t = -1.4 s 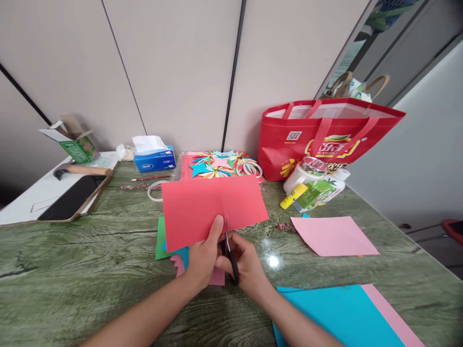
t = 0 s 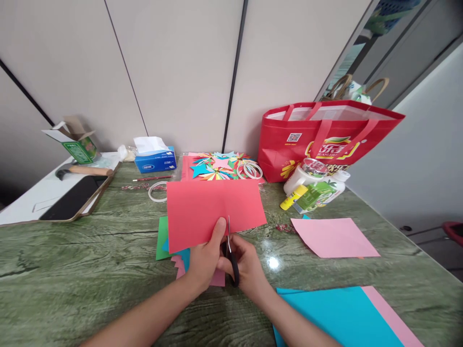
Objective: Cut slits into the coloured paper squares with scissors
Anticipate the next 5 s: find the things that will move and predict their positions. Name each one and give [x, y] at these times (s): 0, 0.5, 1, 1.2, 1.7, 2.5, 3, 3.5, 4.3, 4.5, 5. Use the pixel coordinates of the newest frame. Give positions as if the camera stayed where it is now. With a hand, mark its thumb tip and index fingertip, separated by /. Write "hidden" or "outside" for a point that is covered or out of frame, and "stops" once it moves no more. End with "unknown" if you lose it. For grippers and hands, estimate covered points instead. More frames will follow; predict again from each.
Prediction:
black-handled scissors: [229, 254] [229, 253] [229, 252] [229, 251] [231, 253] [231, 251] [231, 250] [236, 256] [255, 229] [260, 228] [262, 230]
red paper sheet: [214, 212] [214, 212] [214, 213] [214, 213] [216, 215] [215, 216] [216, 216] [210, 229] [197, 256] [214, 227] [229, 202]
left hand: [221, 220]/[220, 218] [221, 220]/[220, 219] [221, 220]/[222, 221] [222, 221]/[222, 223] [223, 225]/[222, 221] [224, 224]/[223, 222] [224, 225]/[225, 229] unknown
right hand: [214, 265]/[220, 252] [213, 266]/[219, 254] [213, 265]/[219, 256] [212, 264]/[218, 256] [214, 267]/[224, 256] [214, 267]/[224, 256] [214, 264]/[221, 254] [218, 261]/[222, 245] [243, 223]/[239, 222] [247, 220]/[247, 215] [257, 217]/[258, 215]

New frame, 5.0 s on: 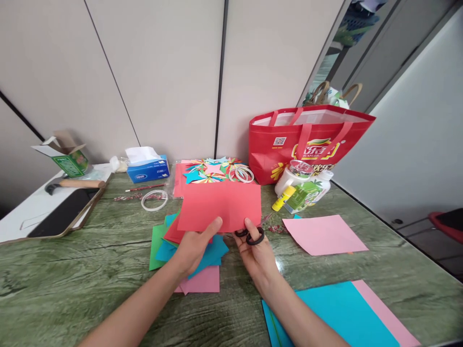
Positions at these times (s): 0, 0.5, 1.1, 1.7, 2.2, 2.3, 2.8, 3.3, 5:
black-handled scissors: [252, 233] [225, 254] [220, 256] stops
red paper sheet: [220, 207] [196, 190] [202, 197] [206, 205] [205, 207] [204, 208] [203, 209] [205, 210] [206, 212]
left hand: [220, 219]/[223, 211] [199, 203]/[201, 199] [206, 210]/[208, 202] [215, 215]/[217, 217] [213, 220]/[213, 219] [213, 221]/[213, 220] [213, 220]/[213, 221] [212, 221]/[211, 219] [208, 220]/[208, 224]
right hand: [247, 220]/[249, 219] [210, 263]/[216, 242] [210, 269]/[207, 257] [214, 261]/[211, 253] [211, 261]/[211, 252] [211, 261]/[210, 252] [211, 265]/[210, 250] stops

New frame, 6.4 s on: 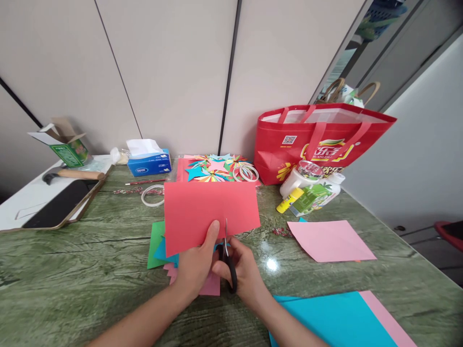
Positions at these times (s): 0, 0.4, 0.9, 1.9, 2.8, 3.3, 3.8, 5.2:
right hand: [211, 271]/[215, 250] [212, 271]/[215, 251] [211, 269]/[216, 252] [211, 267]/[219, 253] [210, 258]/[215, 235] [211, 261]/[212, 238] [211, 274]/[213, 244] [209, 266]/[214, 248]

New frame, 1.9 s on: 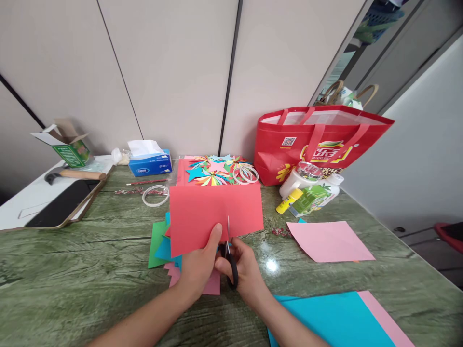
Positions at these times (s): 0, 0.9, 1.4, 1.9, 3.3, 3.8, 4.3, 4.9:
red paper sheet: [215, 216] [211, 220] [208, 223] [210, 223] [209, 223] [212, 224] stops
right hand: [212, 266]/[219, 252] [211, 257]/[216, 235] [211, 260]/[213, 237] [212, 272]/[214, 244] [210, 265]/[215, 247] [212, 265]/[215, 246] [211, 264]/[217, 248] [213, 263]/[216, 252]

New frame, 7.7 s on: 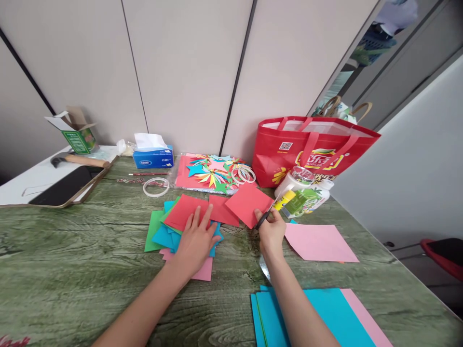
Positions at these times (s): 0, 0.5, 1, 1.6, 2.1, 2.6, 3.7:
black-handled scissors: [265, 216] [275, 215] [270, 214] [263, 213] [261, 216] [240, 233] [231, 240]
red paper sheet: [222, 210] [221, 205] [210, 179] [228, 200] [213, 208] [210, 201] [201, 194]
small red paper piece: [248, 204] [256, 206] [242, 224] stops
left hand: [218, 236]/[218, 225] [216, 224]/[212, 205] [203, 209]/[206, 200] [203, 205]/[206, 202] [212, 213]/[209, 217] [206, 208]/[206, 213] [197, 205]/[196, 210]

